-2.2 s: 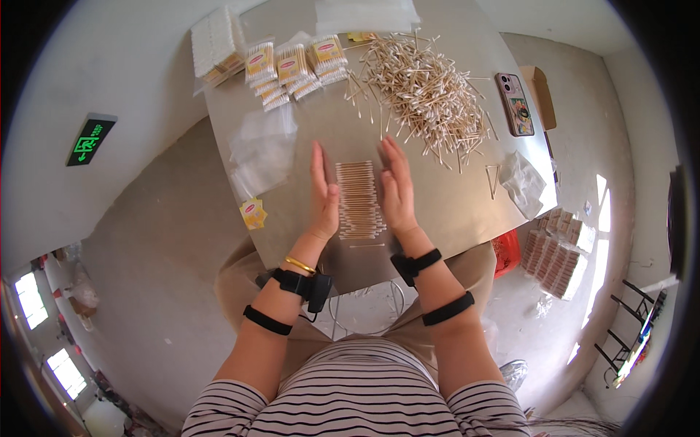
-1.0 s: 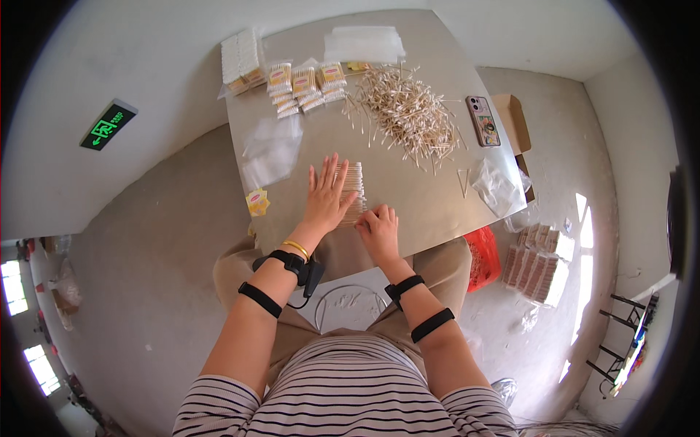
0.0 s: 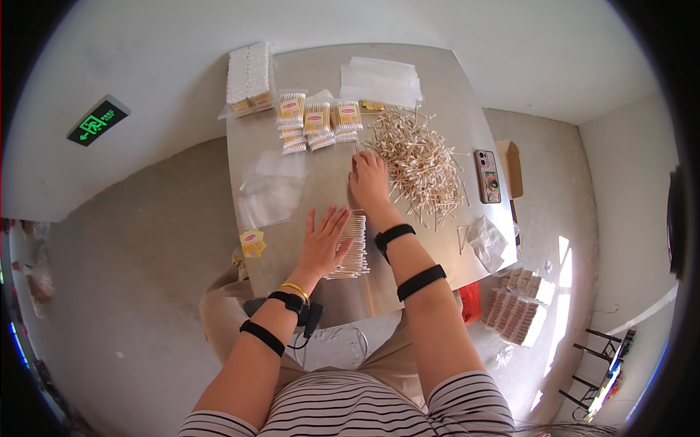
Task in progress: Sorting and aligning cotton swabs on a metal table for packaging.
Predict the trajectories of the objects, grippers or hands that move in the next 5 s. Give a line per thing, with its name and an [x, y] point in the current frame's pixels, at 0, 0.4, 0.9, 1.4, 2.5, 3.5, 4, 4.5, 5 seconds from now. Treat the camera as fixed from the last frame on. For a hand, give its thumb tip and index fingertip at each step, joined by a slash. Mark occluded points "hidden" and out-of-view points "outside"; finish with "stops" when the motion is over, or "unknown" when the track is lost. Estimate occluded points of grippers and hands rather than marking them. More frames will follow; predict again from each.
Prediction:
small bunch of loose cotton swabs: [362, 156] [347, 193] [346, 198] [344, 199] [342, 196] [342, 196] [342, 195] [339, 196] hidden
left hand: [352, 239]/[347, 211] [353, 240]/[344, 210] [354, 240]/[341, 207] [352, 239]/[340, 209] [350, 238]/[339, 212] [350, 237]/[340, 213] [351, 241]/[340, 212] [348, 237]/[331, 205] [347, 236]/[330, 203]
right hand: [353, 176]/[355, 157] [358, 208]/[349, 201] [360, 202]/[361, 198] [364, 209]/[364, 206] [363, 212]/[364, 211] [365, 208]/[363, 206] [358, 206]/[358, 201] [349, 208]/[351, 201] [353, 199]/[352, 194]

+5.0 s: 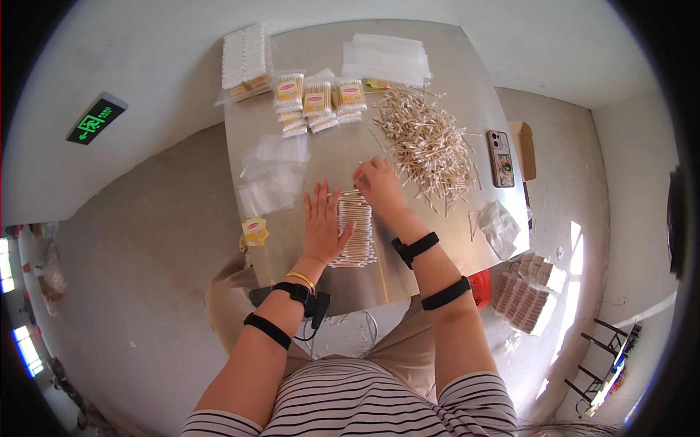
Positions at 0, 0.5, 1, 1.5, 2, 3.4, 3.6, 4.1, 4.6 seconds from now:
left hand: [354, 221]/[336, 188] [360, 223]/[343, 187] [363, 225]/[346, 188] [361, 223]/[343, 188] [361, 224]/[343, 189] [355, 220]/[341, 191] [355, 221]/[341, 191] [358, 220]/[341, 187] [367, 208]/[355, 175]
right hand: [361, 183]/[360, 177] [375, 148]/[374, 143] [375, 132]/[375, 123] [378, 164]/[375, 158] [380, 178]/[385, 175] [375, 143]/[376, 138] [357, 161]/[360, 158] [368, 181]/[364, 176] [377, 179]/[371, 170]

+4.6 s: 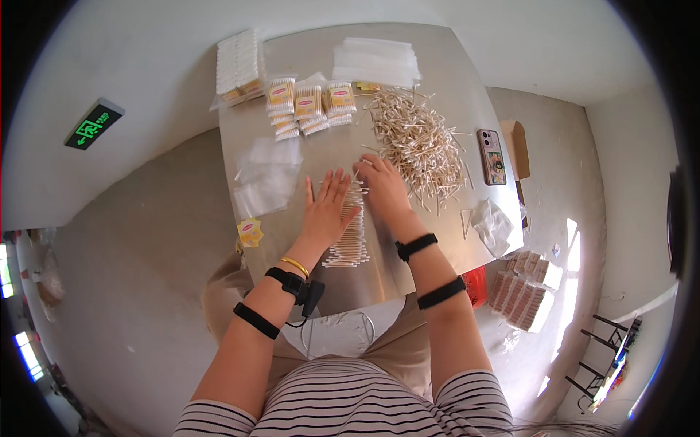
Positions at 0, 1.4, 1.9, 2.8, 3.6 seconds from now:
left hand: [358, 209]/[345, 176] [337, 191]/[317, 158] [338, 199]/[320, 162] [366, 224]/[349, 180] [358, 217]/[344, 173]
right hand: [367, 180]/[360, 171] [362, 185]/[361, 161] [368, 192]/[368, 165] [377, 228]/[385, 206] [374, 226]/[382, 205]

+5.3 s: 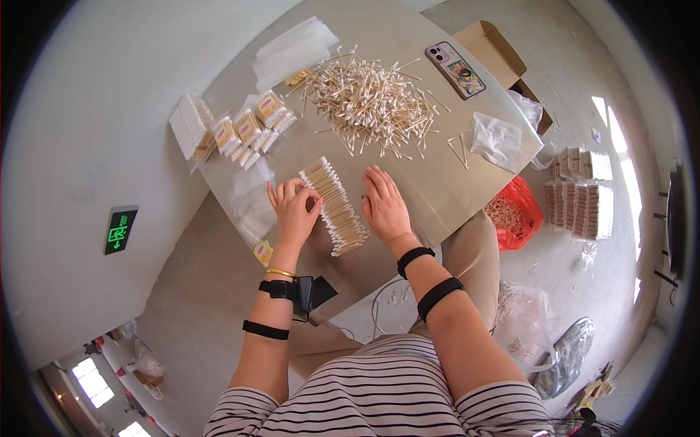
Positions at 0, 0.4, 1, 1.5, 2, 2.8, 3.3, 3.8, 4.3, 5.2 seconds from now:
few loose cotton swabs: hidden hidden hidden hidden hidden hidden hidden [318, 115] [317, 133] [312, 146]
left hand: [319, 200]/[315, 201] [328, 195]/[324, 193] [328, 194]/[326, 194] [331, 196]/[326, 194] [340, 200]/[319, 174] [344, 180]/[309, 156] [330, 130]/[312, 113] [325, 123]/[311, 112] [318, 141]/[311, 132] [296, 147]/[294, 147]

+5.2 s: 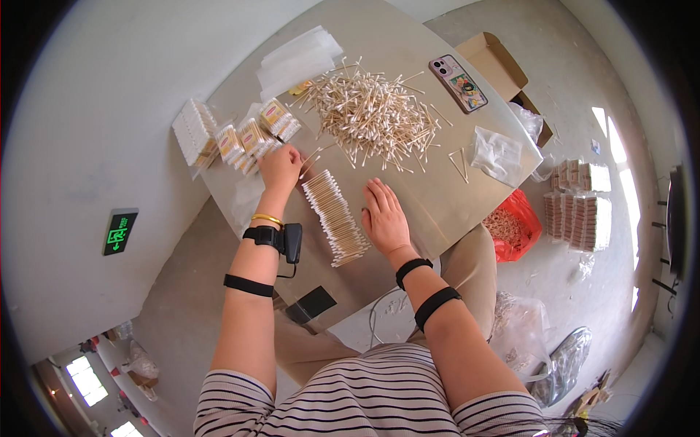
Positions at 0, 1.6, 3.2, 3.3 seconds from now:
left hand: [297, 157]/[295, 157] [315, 159]/[307, 156] [312, 154]/[310, 151] [314, 155]/[312, 152]

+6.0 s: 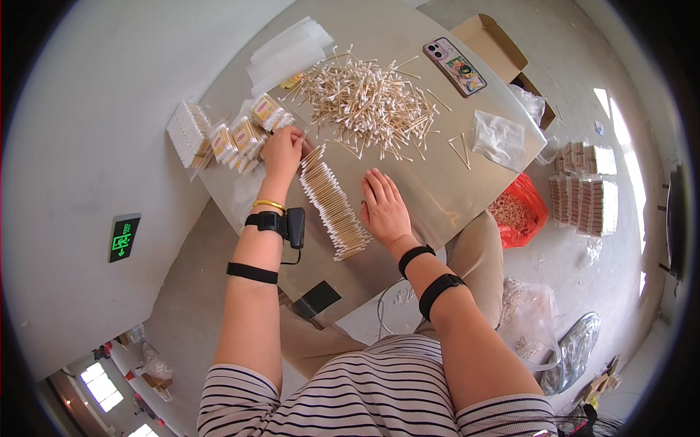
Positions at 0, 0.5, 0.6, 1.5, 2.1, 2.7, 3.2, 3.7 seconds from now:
left hand: [300, 140]/[298, 138] [312, 155]/[306, 147] [328, 168]/[305, 146] [340, 179]/[308, 150] [296, 176]/[276, 158] [315, 168]/[291, 146] [332, 261]/[310, 235] [359, 267]/[331, 247]

